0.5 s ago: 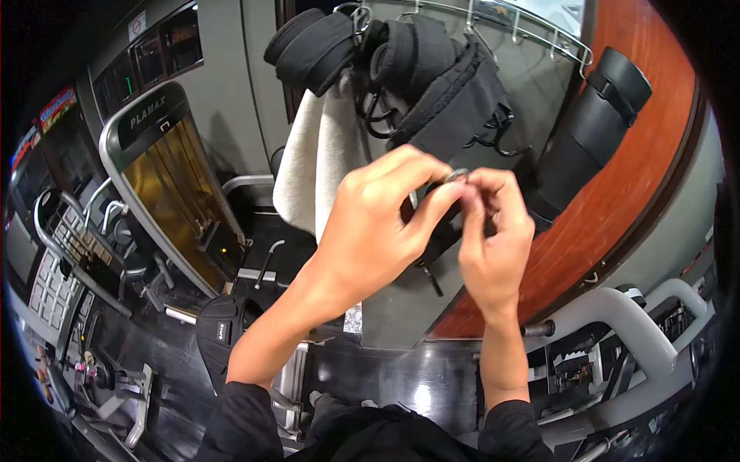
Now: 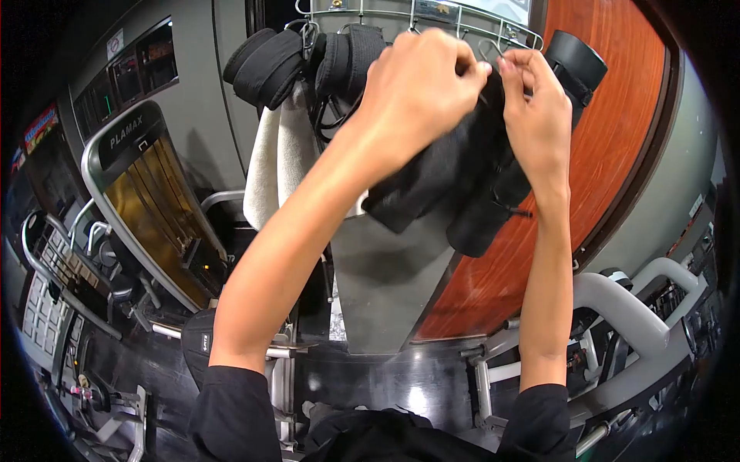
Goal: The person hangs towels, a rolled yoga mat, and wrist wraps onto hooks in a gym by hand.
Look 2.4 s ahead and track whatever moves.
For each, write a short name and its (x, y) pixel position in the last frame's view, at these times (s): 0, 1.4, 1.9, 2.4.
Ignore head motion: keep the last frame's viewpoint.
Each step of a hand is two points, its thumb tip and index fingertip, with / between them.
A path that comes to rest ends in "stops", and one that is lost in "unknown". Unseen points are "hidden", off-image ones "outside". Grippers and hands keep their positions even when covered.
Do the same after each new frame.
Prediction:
black padded strap with metal ring: (434, 167) (464, 111) (464, 111) hidden
left hand: (482, 70)/(458, 72) (331, 232)/(329, 226) (229, 312)/(226, 306) (223, 367)/(190, 349)
right hand: (508, 64)/(508, 66) (452, 200)/(449, 185) (255, 307)/(251, 298) (231, 329)/(221, 316)

